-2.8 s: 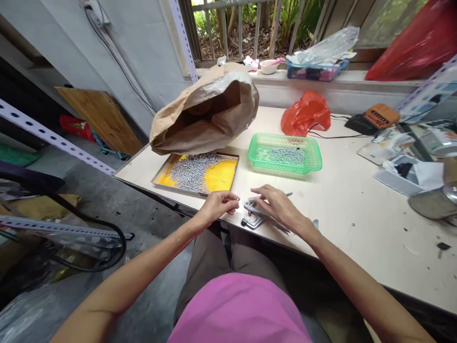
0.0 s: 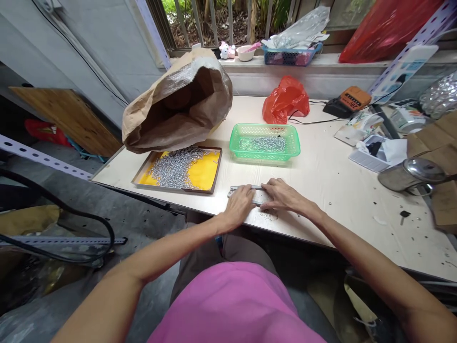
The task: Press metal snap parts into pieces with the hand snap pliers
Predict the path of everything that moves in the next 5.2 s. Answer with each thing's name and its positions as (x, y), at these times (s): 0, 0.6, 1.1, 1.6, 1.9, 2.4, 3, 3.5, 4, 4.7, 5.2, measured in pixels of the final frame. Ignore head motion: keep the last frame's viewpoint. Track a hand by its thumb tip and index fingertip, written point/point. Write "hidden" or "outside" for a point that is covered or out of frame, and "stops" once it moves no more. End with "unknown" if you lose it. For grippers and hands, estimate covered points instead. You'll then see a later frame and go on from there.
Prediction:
silver hand snap pliers: (256, 195) (248, 198) (239, 204) (240, 203) (242, 202) (244, 203) (244, 202) (247, 203) (252, 201) (256, 195) (237, 201)
left hand: (256, 205)/(257, 195) (264, 225)/(266, 216) (214, 170)/(218, 170) (212, 163)/(213, 168) (211, 164)/(213, 168) (225, 193)/(225, 196) (233, 207)/(225, 212) (234, 209)/(227, 214) (249, 209)/(250, 193) (256, 201)/(255, 195) (268, 221)/(271, 211)
right hand: (260, 204)/(263, 194) (231, 205)/(230, 205) (247, 138)/(247, 137) (252, 210)/(247, 207) (255, 208)/(251, 209) (255, 208)/(254, 210) (256, 208)/(254, 210) (255, 214)/(255, 184) (257, 212)/(257, 195) (261, 201)/(261, 194) (251, 185)/(249, 184)

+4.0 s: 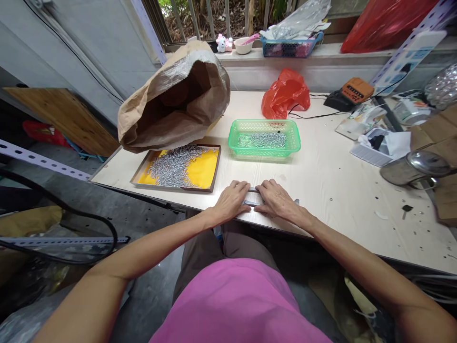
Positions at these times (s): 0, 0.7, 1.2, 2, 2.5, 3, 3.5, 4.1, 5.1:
silver hand snap pliers: (251, 199) (254, 192) (235, 200) (211, 182) (211, 182) (239, 197) (245, 198) (248, 201) (254, 199)
left hand: (248, 207)/(250, 191) (255, 198)/(254, 192) (268, 218)/(270, 208) (207, 161)/(211, 161) (214, 160)/(214, 163) (222, 186)/(222, 188) (237, 204)/(230, 211) (236, 208)/(230, 213) (256, 201)/(253, 196)
right hand: (256, 209)/(257, 192) (260, 198)/(260, 191) (250, 182)/(249, 181) (222, 206)/(219, 204) (226, 160)/(221, 161) (251, 204)/(249, 202) (254, 204)/(254, 205) (256, 211)/(252, 181) (260, 202)/(263, 198)

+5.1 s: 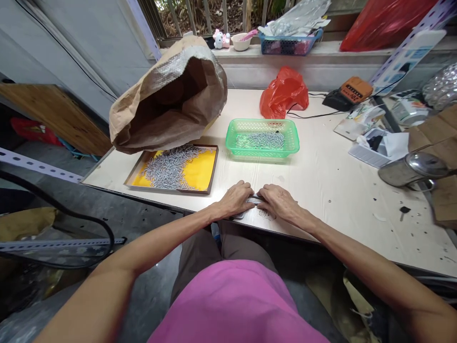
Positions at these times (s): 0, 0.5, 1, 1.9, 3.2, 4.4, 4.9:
silver hand snap pliers: (253, 201) (241, 199) (241, 193) stops
left hand: (254, 203)/(252, 198) (255, 213)/(259, 208) (246, 238)/(253, 234) (203, 181)/(205, 182) (225, 208)/(230, 204) (200, 175)/(194, 178) (200, 179)/(199, 181)
right hand: (258, 204)/(261, 200) (262, 187)/(262, 186) (225, 210)/(229, 211) (228, 199)/(228, 202) (216, 192)/(216, 195) (194, 171)/(196, 176) (208, 176)/(204, 173)

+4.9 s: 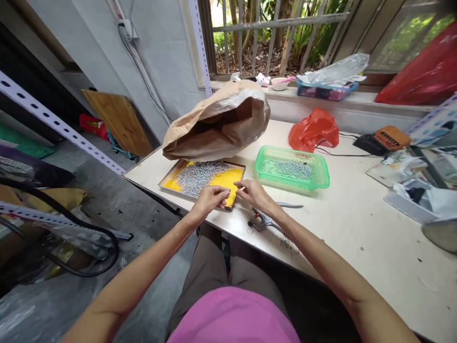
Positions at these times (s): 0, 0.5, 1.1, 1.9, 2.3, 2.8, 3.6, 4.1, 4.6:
silver hand snap pliers: (268, 219) (271, 219) (273, 223) (271, 223) (272, 224) (273, 230) (274, 224) (275, 224) (264, 222)
left hand: (233, 193)/(231, 195) (257, 215)/(253, 217) (263, 229)/(254, 228) (262, 227)/(254, 231) (263, 231)/(254, 233) (263, 235)/(251, 235) (271, 232)/(273, 218) (275, 228)/(272, 221) (290, 251)/(293, 239)
right hand: (239, 192)/(234, 188) (289, 233)/(285, 234) (290, 235)/(286, 234) (283, 235)/(283, 209) (283, 235)/(281, 208) (293, 211)/(288, 215) (279, 235)/(282, 219) (281, 228)/(281, 228) (286, 206)/(288, 208)

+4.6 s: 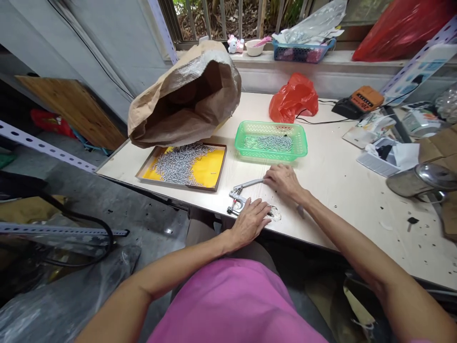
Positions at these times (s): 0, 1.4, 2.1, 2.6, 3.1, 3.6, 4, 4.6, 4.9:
silver hand snap pliers: (246, 199) (246, 201) (248, 202) (249, 202) (261, 198) (261, 192) (248, 195) (244, 199) (244, 199)
left hand: (269, 220)/(272, 209) (236, 200)/(230, 207) (237, 209)/(229, 212) (238, 205)/(232, 207) (258, 208)/(262, 195) (262, 198)/(264, 193) (267, 208)/(272, 202) (201, 184)/(202, 187) unknown
right hand: (265, 181)/(267, 182) (258, 207)/(255, 206) (258, 212)/(259, 183) (259, 208)/(262, 196) (264, 210)/(263, 197) (267, 194)/(266, 189) (256, 178)/(253, 179) (234, 183)/(234, 186) (263, 141)/(265, 131)

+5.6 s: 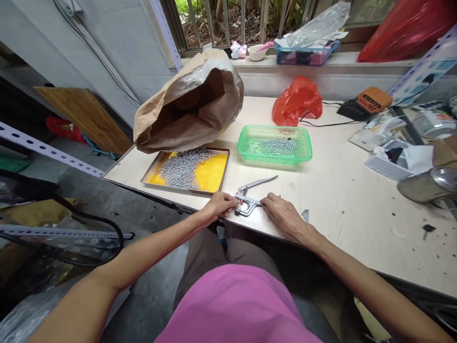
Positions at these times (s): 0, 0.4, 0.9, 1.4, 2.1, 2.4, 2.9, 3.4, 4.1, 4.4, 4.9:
silver hand snap pliers: (253, 201) (254, 200) (256, 201) (255, 201) (266, 202) (267, 199) (254, 207) (254, 207) (250, 208) (248, 206) (253, 206)
left hand: (242, 202)/(239, 207) (245, 207)/(239, 208) (244, 209)/(236, 211) (245, 206)/(239, 207) (264, 205)/(260, 201) (264, 209)/(269, 202) (275, 229)/(279, 220) (248, 206)/(254, 202) (197, 180)/(197, 182) (235, 194)/(231, 196) (238, 205)/(236, 206)
right hand: (267, 205)/(263, 208) (267, 205)/(264, 209) (263, 209)/(264, 182) (264, 207)/(269, 195) (269, 206)/(270, 206) (271, 202)/(271, 195) (248, 200)/(245, 200) (249, 152)/(244, 149) (266, 202)/(261, 201) (244, 192)/(235, 189) (263, 209)/(258, 203)

